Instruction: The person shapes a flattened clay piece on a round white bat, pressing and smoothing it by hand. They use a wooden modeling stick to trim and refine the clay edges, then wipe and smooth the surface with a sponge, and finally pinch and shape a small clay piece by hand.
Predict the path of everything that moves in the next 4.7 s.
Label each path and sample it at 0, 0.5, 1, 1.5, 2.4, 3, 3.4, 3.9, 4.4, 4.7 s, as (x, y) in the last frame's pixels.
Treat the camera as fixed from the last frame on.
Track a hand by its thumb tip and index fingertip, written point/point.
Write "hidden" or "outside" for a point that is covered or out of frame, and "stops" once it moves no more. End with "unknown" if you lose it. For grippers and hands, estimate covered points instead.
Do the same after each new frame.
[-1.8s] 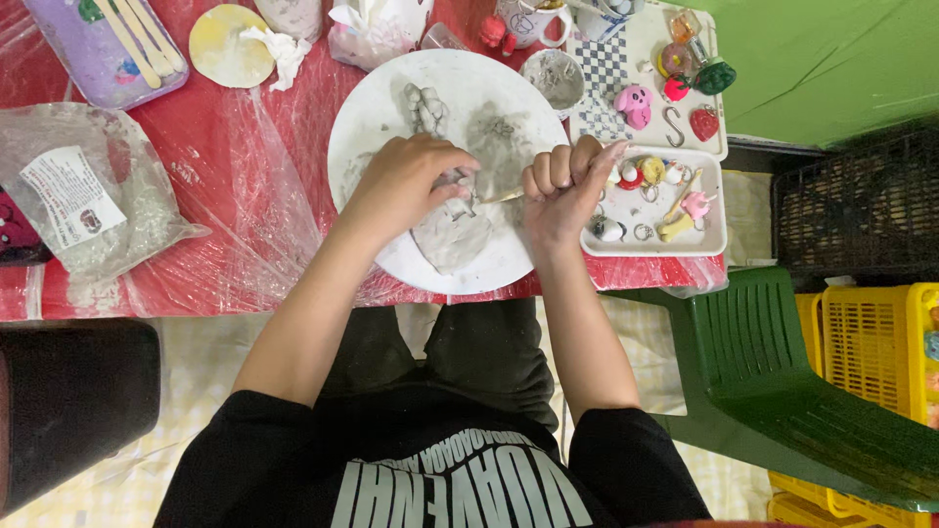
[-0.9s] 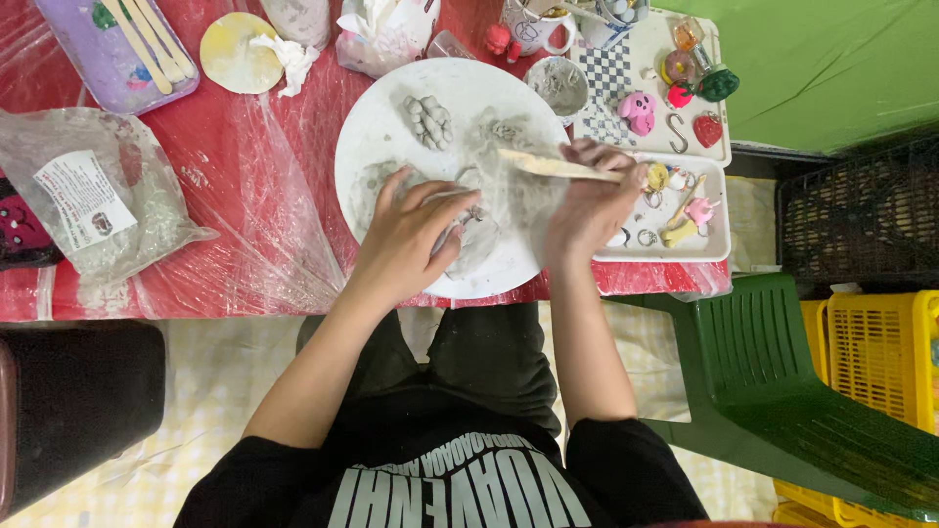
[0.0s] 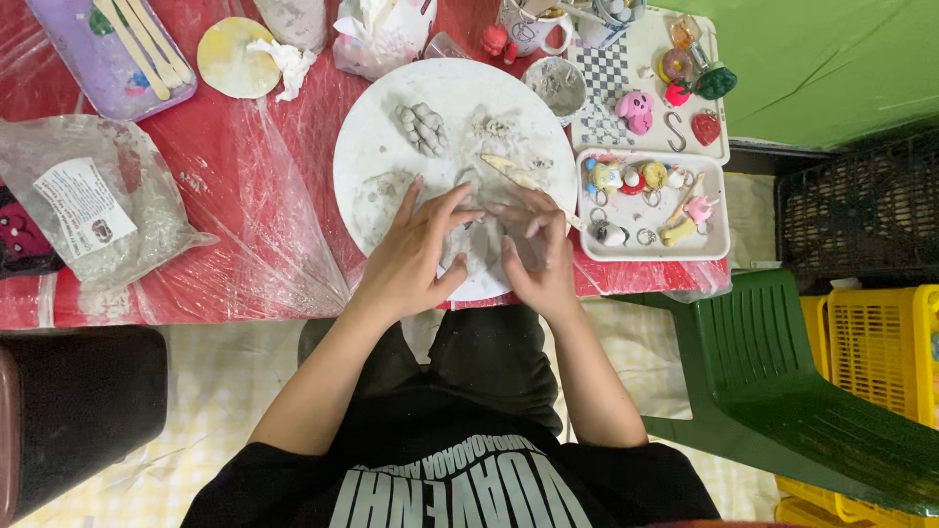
left hand: (464, 260)/(467, 183) (466, 262)/(453, 176) (458, 257)/(451, 179) (458, 256)/(442, 174) (461, 254)/(449, 174) (466, 258)/(449, 175) (460, 250)/(446, 173) (458, 246)/(435, 178) (451, 247)/(427, 172) (455, 247)/(443, 177)
right hand: (508, 237)/(532, 230) (502, 253)/(521, 237) (498, 260)/(517, 241) (487, 278)/(497, 243) (486, 272)/(503, 230) (496, 264)/(512, 231) (493, 258)/(503, 235) (502, 227)/(517, 209) (484, 241)/(505, 227) (483, 239)/(505, 229)

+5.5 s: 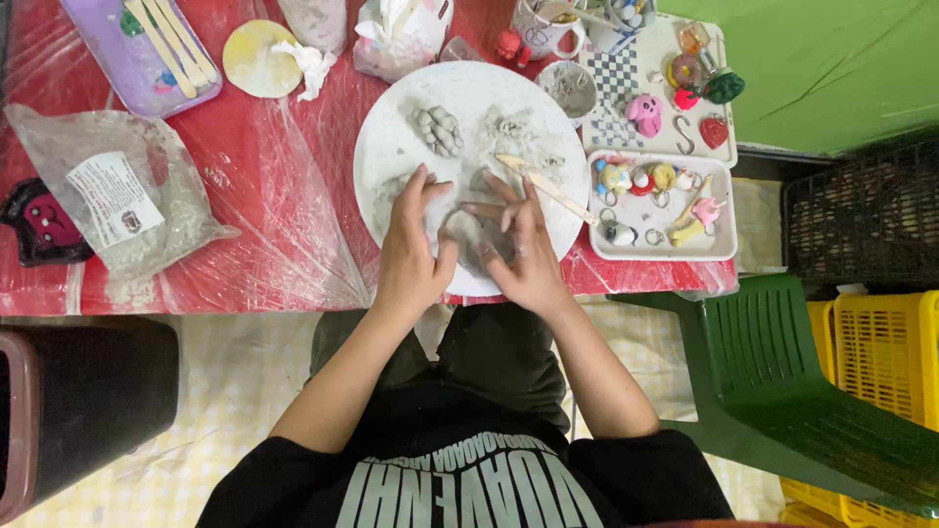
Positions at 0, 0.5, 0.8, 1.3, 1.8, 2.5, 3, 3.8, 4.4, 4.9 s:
left hand: (445, 240)/(420, 172) (436, 235)/(427, 181) (442, 239)/(431, 184) (439, 242)/(413, 174) (437, 237)/(409, 168) (449, 248)/(442, 184) (452, 253)/(455, 191) (464, 263)/(477, 199) (464, 266)/(479, 199) (463, 253)/(448, 177)
right hand: (487, 244)/(508, 226) (491, 247)/(503, 215) (495, 240)/(515, 216) (473, 264)/(496, 236) (469, 262)/(494, 238) (503, 243)/(519, 228) (505, 258)/(521, 253) (520, 245)/(539, 238) (510, 262)/(529, 259) (510, 263)/(526, 246)

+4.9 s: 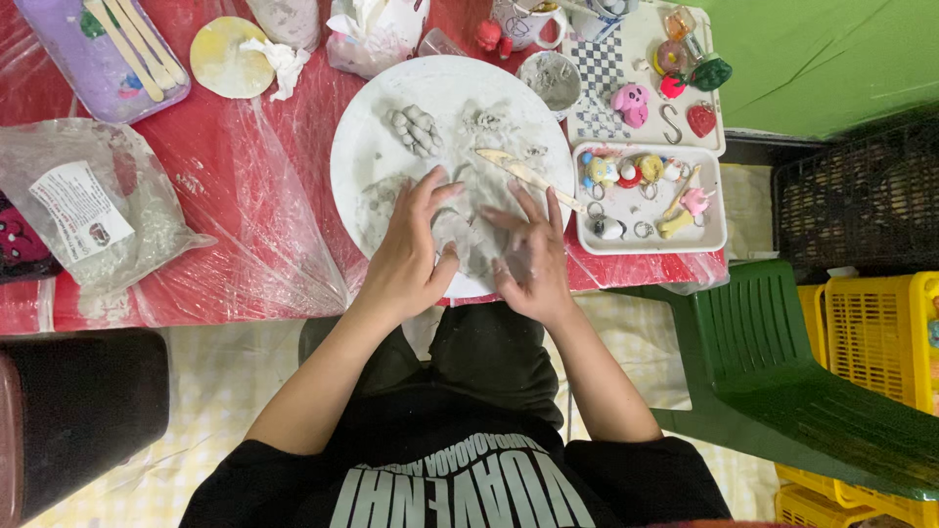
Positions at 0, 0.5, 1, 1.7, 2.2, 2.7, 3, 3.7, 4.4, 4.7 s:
wooden modeling stick: (528, 177) (528, 177) (538, 183) (508, 171) (489, 174) (502, 178) (499, 166) (515, 155) (557, 224) (575, 206)
left hand: (452, 251)/(434, 173) (460, 250)/(449, 183) (440, 223)/(431, 166) (466, 287)/(458, 183) (468, 281)/(452, 179) (469, 280)/(458, 182) (467, 281)/(450, 167) (469, 279)/(454, 171) (468, 281)/(466, 181) (472, 281)/(485, 184)
right hand: (500, 258)/(516, 241) (544, 200)/(566, 176) (568, 208)/(570, 171) (486, 180)/(490, 183) (464, 172)/(478, 183) (479, 169)/(498, 185) (479, 160)/(490, 182) (497, 148)/(503, 171) (541, 195)/(546, 228) (563, 186)/(554, 207)

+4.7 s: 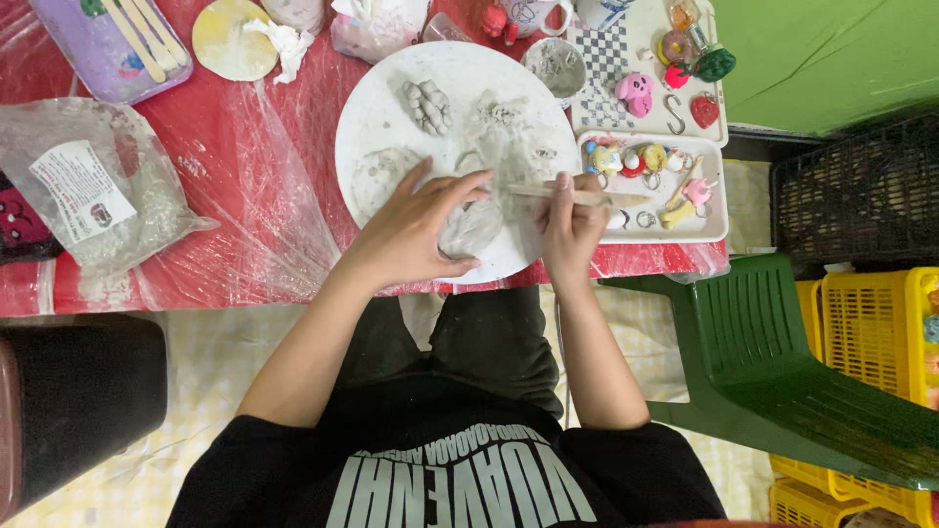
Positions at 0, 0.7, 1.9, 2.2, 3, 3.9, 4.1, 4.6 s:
wooden modeling stick: (577, 197) (565, 192) (563, 207) (566, 209) (557, 217) (568, 233) (568, 241) (609, 236)
left hand: (473, 271)/(487, 174) (477, 270)/(469, 160) (480, 274)/(467, 164) (480, 275)/(470, 165) (482, 275)/(457, 154) (497, 241)/(484, 223) (495, 243)/(488, 227) (467, 206)/(468, 196)
right hand: (565, 177)/(555, 198) (550, 186)/(542, 197) (550, 192)/(545, 209) (554, 196)/(542, 212) (536, 205)/(535, 209) (566, 209)/(546, 232) (567, 220)/(546, 240) (611, 215)/(589, 227)

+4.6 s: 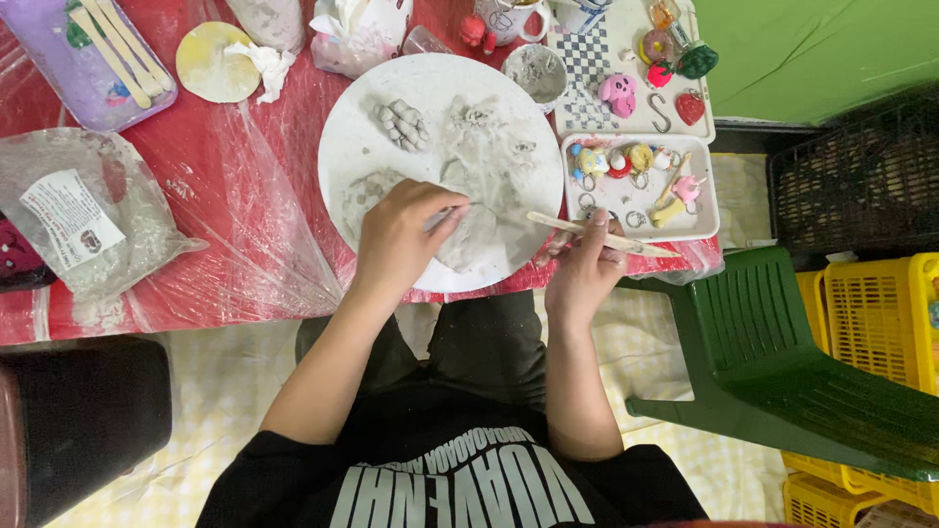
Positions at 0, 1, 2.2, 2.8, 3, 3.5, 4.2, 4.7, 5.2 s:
wooden modeling stick: (603, 236) (573, 231) (550, 193) (536, 179) (550, 178) (560, 183) (549, 183) (536, 175) (544, 174)
left hand: (459, 214)/(460, 203) (444, 229)/(452, 165) (447, 235)/(433, 152) (450, 235)/(429, 150) (449, 231)/(430, 149) (450, 237)/(437, 155) (451, 237)/(435, 160) (453, 239)/(427, 158) (450, 239)/(423, 154)
right hand: (603, 216)/(582, 229) (562, 212)/(560, 223) (526, 181)/(525, 203) (522, 161)/(516, 190) (541, 157)/(531, 186) (543, 178)/(545, 178) (529, 179)/(532, 199) (516, 169)/(519, 182) (521, 167)/(523, 176)

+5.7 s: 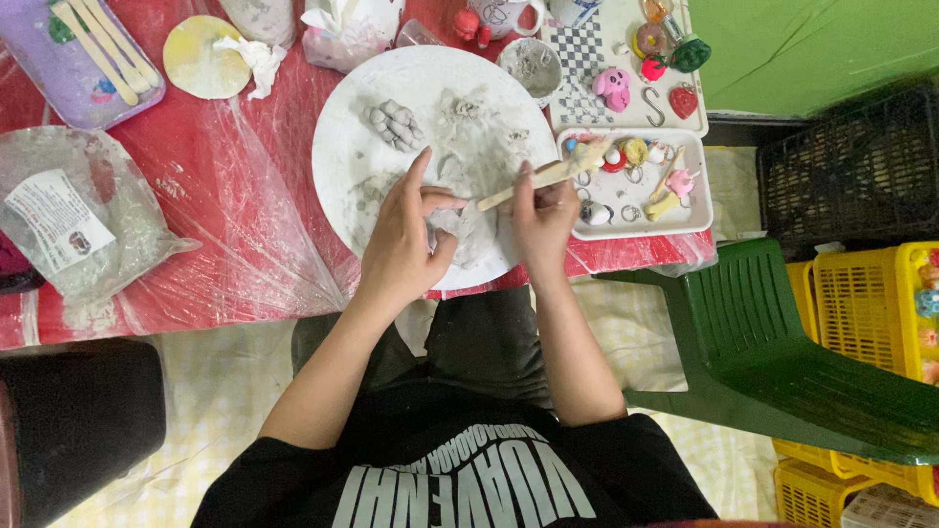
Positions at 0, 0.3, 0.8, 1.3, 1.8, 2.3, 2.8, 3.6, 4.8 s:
wooden modeling stick: (544, 176) (547, 178) (543, 177) (543, 176) (560, 188) (565, 179) (539, 184) (549, 177) (541, 241)
left hand: (446, 234)/(423, 153) (453, 242)/(438, 159) (448, 236)/(419, 151) (456, 242)/(445, 161) (461, 239)/(458, 160) (464, 230)/(454, 149) (454, 232)/(435, 146) (441, 222)/(442, 159) (458, 236)/(460, 168)
right hand: (523, 170)/(527, 177) (525, 172)/(530, 178) (521, 167)/(524, 176) (522, 169)/(526, 182) (547, 165)/(546, 181) (552, 162)/(546, 173) (517, 182)/(515, 187) (529, 168)/(519, 186) (518, 220)/(520, 231)

